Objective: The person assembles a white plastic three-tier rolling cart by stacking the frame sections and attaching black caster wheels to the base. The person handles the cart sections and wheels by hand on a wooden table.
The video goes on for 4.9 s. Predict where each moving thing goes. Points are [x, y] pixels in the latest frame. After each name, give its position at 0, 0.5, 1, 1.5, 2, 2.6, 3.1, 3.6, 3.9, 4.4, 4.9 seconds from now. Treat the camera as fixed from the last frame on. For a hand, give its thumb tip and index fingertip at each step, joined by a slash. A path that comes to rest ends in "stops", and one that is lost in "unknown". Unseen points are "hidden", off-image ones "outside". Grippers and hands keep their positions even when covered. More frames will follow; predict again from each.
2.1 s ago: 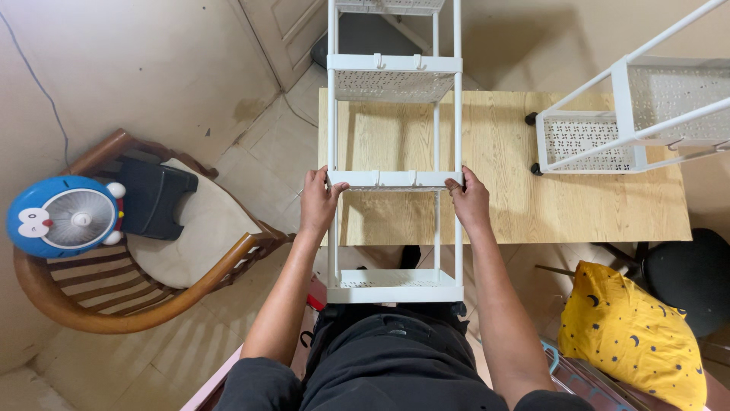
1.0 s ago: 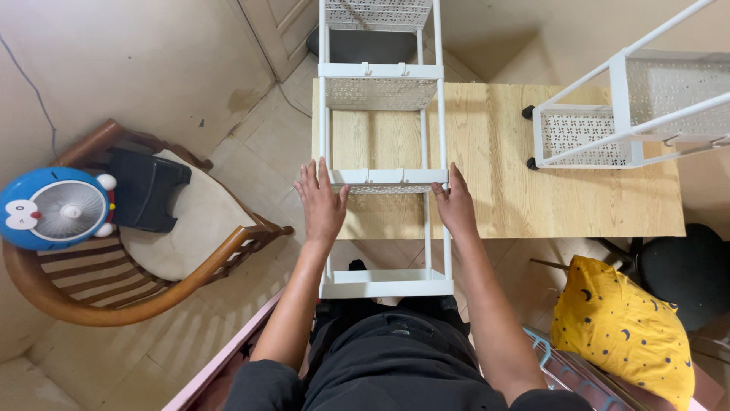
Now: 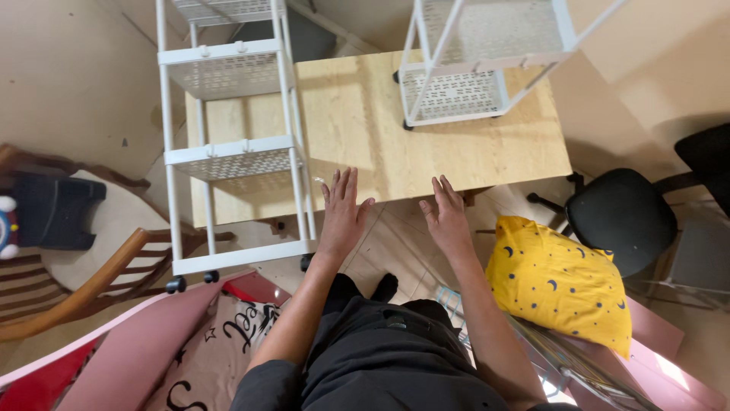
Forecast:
white plastic tiered cart: [490, 34] [490, 34] [490, 34] [490, 34] [490, 34] outside [536, 45] [516, 79] stops
left hand: [372, 198]/[353, 168] [433, 182]/[417, 149] [446, 131]/[425, 93] [450, 110]/[425, 75] [460, 91]/[434, 58] [495, 83]/[478, 52] [499, 114]/[487, 88] [487, 132]/[473, 110] [490, 133]/[476, 112] [498, 134]/[480, 115] [521, 148]/[516, 116]
right hand: [421, 202]/[435, 178] [491, 181]/[506, 157] [543, 119]/[573, 93] [558, 87]/[597, 58] [564, 69]/[580, 41] [642, 46]/[644, 29] [626, 88]/[619, 78] [599, 109]/[597, 100] [595, 110]/[594, 102] [603, 110]/[602, 102] [578, 124]/[587, 96]

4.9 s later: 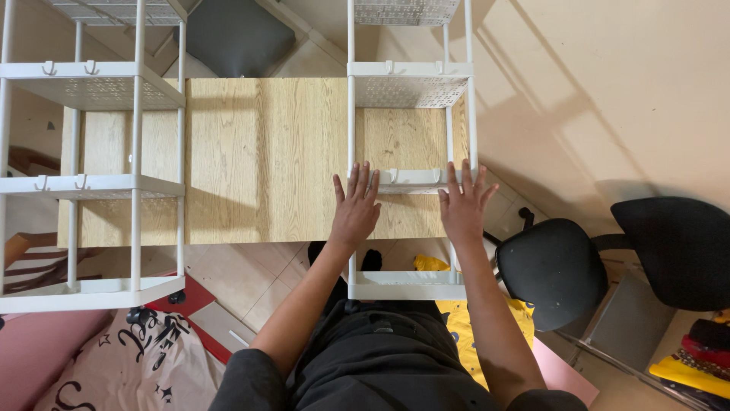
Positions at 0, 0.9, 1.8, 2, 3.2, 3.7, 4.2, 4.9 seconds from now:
white plastic tiered cart: [97, 137] [97, 137] [97, 137] [97, 137] [97, 137] [97, 134] [101, 118] [145, 90]
black caster wheel: [138, 315] [138, 315] [138, 315] [138, 315] [138, 315] [139, 306] [140, 296] [188, 260]
black caster wheel: outside outside outside outside hidden hidden outside [33, 264]
left hand: [378, 205]/[374, 172] [386, 206]/[377, 171] [205, 232]/[190, 202] [166, 242]/[148, 214] outside outside [2, 245]/outside [54, 213]/[37, 181]
right hand: [438, 190]/[449, 162] [438, 196]/[450, 167] [254, 213]/[268, 184] [212, 224]/[225, 196] [95, 252]/[101, 216] [109, 249]/[120, 222] [108, 234]/[117, 208] [159, 198]/[164, 172]

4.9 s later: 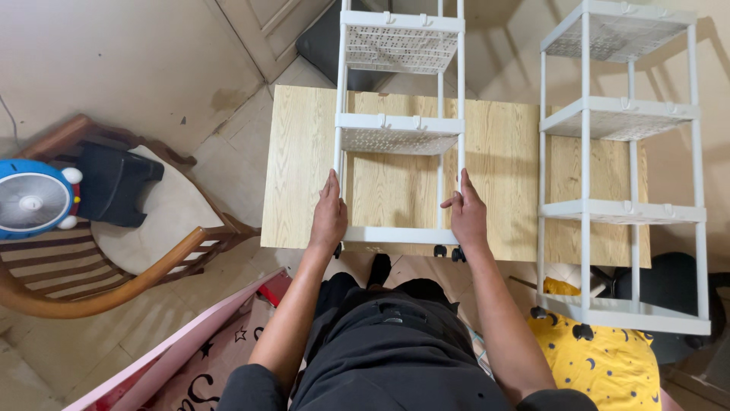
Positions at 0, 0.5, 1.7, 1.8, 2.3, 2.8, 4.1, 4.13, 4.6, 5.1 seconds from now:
white plastic tiered cart: [401, 91] [406, 93] [393, 98] [394, 99] [390, 109] [389, 115] [393, 95] [393, 96] [387, 90] [387, 90]
black caster wheel: [459, 255] [463, 254] [457, 249] [455, 251] [451, 253] [451, 245] [457, 247] [459, 247] [454, 255] [421, 255]
left hand: [338, 202]/[330, 170] [346, 204]/[337, 174] [385, 247]/[392, 222] [392, 251]/[400, 227] [418, 254]/[436, 232] [418, 240]/[435, 219] [423, 237]/[440, 219] [426, 237]/[441, 220] [453, 273]/[453, 254] [420, 268]/[418, 251]
right hand: [456, 193]/[463, 168] [462, 194]/[470, 169] [446, 252]/[467, 238] [443, 256]/[464, 242] [442, 256]/[455, 248] [443, 244]/[453, 246] [453, 249]/[449, 250] [454, 248]/[450, 249] [458, 253]/[449, 247] [434, 259]/[432, 235]

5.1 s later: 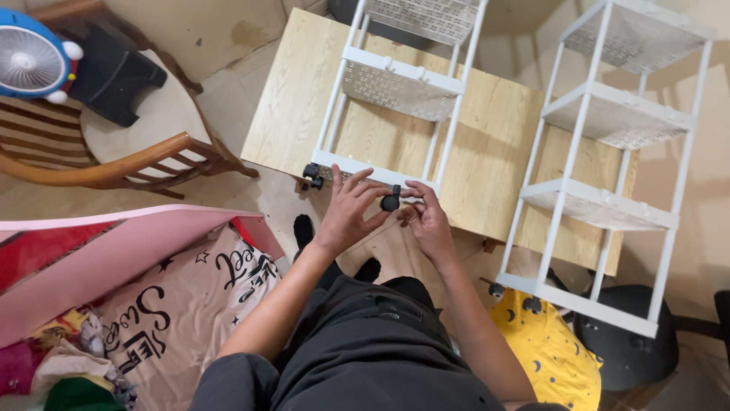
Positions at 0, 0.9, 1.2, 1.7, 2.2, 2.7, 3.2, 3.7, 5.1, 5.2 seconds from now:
black caster wheel: [390, 201] [260, 84] [262, 76] [279, 77] [283, 74] [273, 58] stops
black caster wheel: [311, 171] [311, 171] [311, 171] [311, 171] [311, 171] [311, 171] [311, 171] [285, 163] [294, 165] [294, 164]
left hand: [386, 212]/[388, 193] [260, 97]/[256, 78] [257, 84]/[257, 67] [274, 82]/[277, 70] [278, 84]/[282, 67] [260, 89]/[259, 64] [258, 127]/[269, 108] [259, 145]/[285, 131] [283, 148]/[300, 134] [284, 147]/[300, 133]
right hand: [402, 207]/[406, 185] [266, 91]/[264, 74] [271, 85]/[272, 75] [290, 92]/[290, 79] [286, 95]/[294, 76] [273, 78]/[283, 58] [296, 139]/[297, 128] [273, 159]/[285, 168] [283, 153]/[280, 164] [283, 153]/[280, 168]

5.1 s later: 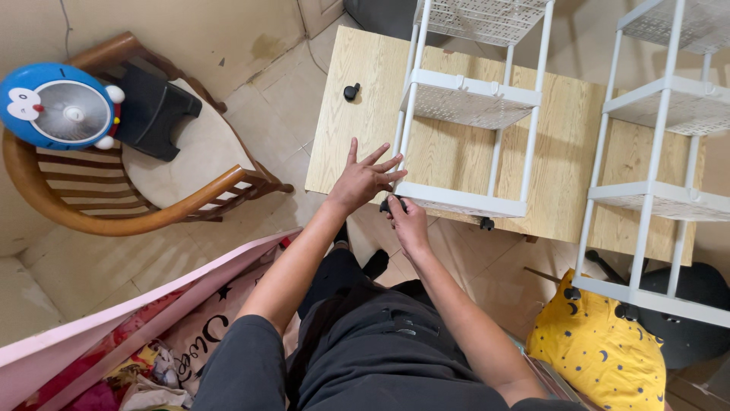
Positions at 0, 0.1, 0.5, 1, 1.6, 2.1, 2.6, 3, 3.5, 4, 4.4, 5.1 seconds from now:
black caster wheel: [396, 204] [396, 203] [396, 204] [396, 204] [389, 202] [402, 210] [390, 201] [361, 162] [333, 123] [333, 119] [339, 119] [330, 108]
left hand: [387, 190]/[405, 175] [387, 189]/[404, 174] [387, 190]/[405, 175] [387, 190]/[405, 173] [388, 190]/[406, 173] [384, 210]/[393, 185] [392, 215]/[391, 195] [362, 176]/[358, 156] [332, 134]/[331, 119] [326, 125]/[330, 114] [331, 125]/[338, 115] [329, 121]/[329, 100]
right hand: [390, 196]/[384, 206] [390, 195]/[385, 210] [390, 198]/[385, 208] [389, 197]/[387, 210] [388, 202]/[383, 211] [415, 202]/[397, 202] [399, 197]/[397, 191] [370, 174]/[373, 161] [339, 136]/[345, 126] [338, 137]/[343, 127] [341, 142]/[351, 125] [344, 126]/[355, 110]

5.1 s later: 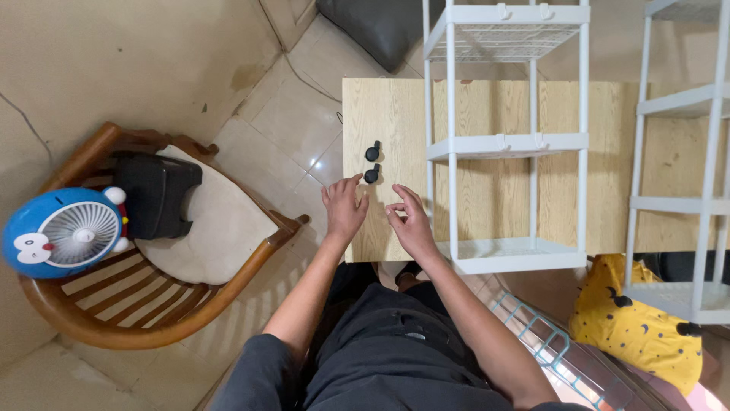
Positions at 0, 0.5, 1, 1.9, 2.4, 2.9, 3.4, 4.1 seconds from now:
white plastic tiered cart: [508, 91] [508, 91] [487, 106] [509, 93] [501, 93] [540, 94] [549, 113] [543, 107]
left hand: [366, 198]/[360, 175] [413, 254]/[417, 229] [435, 278]/[427, 251] [482, 289]/[485, 273] [546, 319]/[552, 297] [529, 326]/[542, 300] [495, 323]/[530, 299] [493, 295]/[497, 273]
right hand: [388, 210]/[395, 187] [472, 258]/[473, 239] [482, 291]/[485, 269] [531, 284]/[525, 270] [544, 285]/[545, 274] [559, 279]/[561, 265] [599, 315]/[623, 298] [549, 317]/[545, 293]

